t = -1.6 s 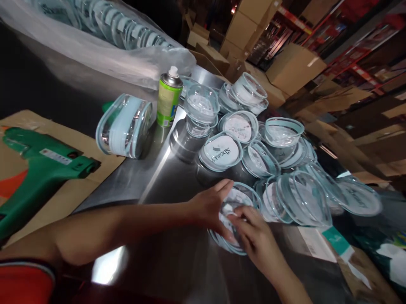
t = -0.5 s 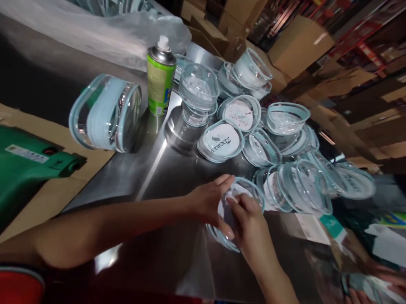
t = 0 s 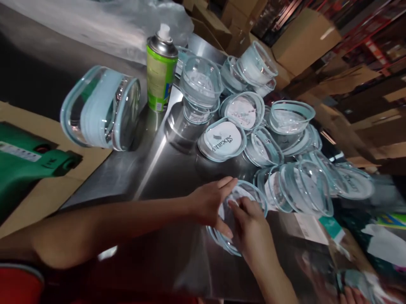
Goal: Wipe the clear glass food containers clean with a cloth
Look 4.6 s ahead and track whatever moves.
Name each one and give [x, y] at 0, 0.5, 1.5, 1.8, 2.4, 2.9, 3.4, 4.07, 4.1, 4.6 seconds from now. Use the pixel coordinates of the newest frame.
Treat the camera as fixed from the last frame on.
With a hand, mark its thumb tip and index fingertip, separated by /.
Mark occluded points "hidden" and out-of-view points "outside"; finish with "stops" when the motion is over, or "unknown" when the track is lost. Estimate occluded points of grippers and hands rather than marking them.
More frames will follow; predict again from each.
clear oval container with light blue rim: [238, 215] [237, 219] [237, 213] [237, 212] [238, 209] [245, 203] [245, 208] [242, 206] [239, 204] [242, 211]
white wiping cloth: [233, 201] [235, 222] [234, 201] [232, 202] [225, 214] [239, 210] [238, 224] [236, 220] [234, 216] [238, 233]
left hand: [231, 241]/[235, 180] [230, 243]/[238, 183] [227, 236]/[235, 183] [224, 232]/[234, 182] [224, 232]/[233, 182] [232, 228]/[239, 229] [235, 232]/[234, 234] [229, 241]/[229, 240] [228, 240]/[228, 239] [226, 238]/[225, 239]
right hand: [239, 222]/[226, 211] [239, 227]/[225, 214] [237, 225]/[227, 211] [234, 225]/[226, 212] [229, 223]/[225, 208] [248, 231]/[234, 215] [247, 237]/[229, 218] [248, 238]/[231, 223] [247, 237]/[230, 222] [244, 239]/[228, 222]

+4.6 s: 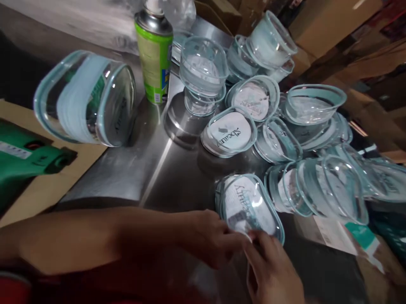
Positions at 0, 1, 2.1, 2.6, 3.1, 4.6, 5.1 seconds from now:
clear oval container with light blue rim: [249, 210] [237, 203] [241, 206] [245, 214] [241, 218] [288, 141] [269, 150]
white wiping cloth: [245, 235] [233, 211] [238, 214] [241, 234] [238, 236] outside outside
left hand: [230, 240]/[229, 241] [227, 243]/[227, 243] [226, 240]/[226, 244] [226, 243]/[227, 246] [224, 248]/[229, 247] [361, 160]/[392, 132] [351, 155]/[296, 107]
right hand: [252, 242]/[232, 222] [245, 236]/[232, 225] [244, 238]/[230, 226] [244, 241]/[233, 224] [243, 242]/[232, 227] outside unknown

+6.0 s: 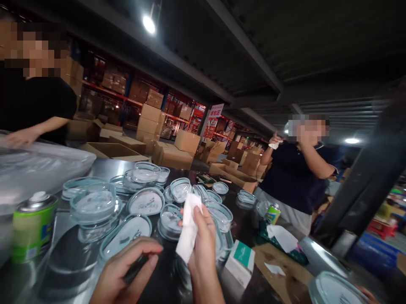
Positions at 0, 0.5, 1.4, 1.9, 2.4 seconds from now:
white wiping cloth: [188, 226] [174, 247] [159, 246] [155, 246] [156, 247]
left hand: [158, 257]/[161, 252] [148, 255]/[153, 243] [150, 237]/[149, 239] [145, 238]/[148, 239] [146, 236]/[152, 239]
right hand: [197, 204]/[192, 202] [180, 225]/[179, 217] [164, 224]/[164, 218] [159, 226]/[161, 219] [164, 225]/[166, 216]

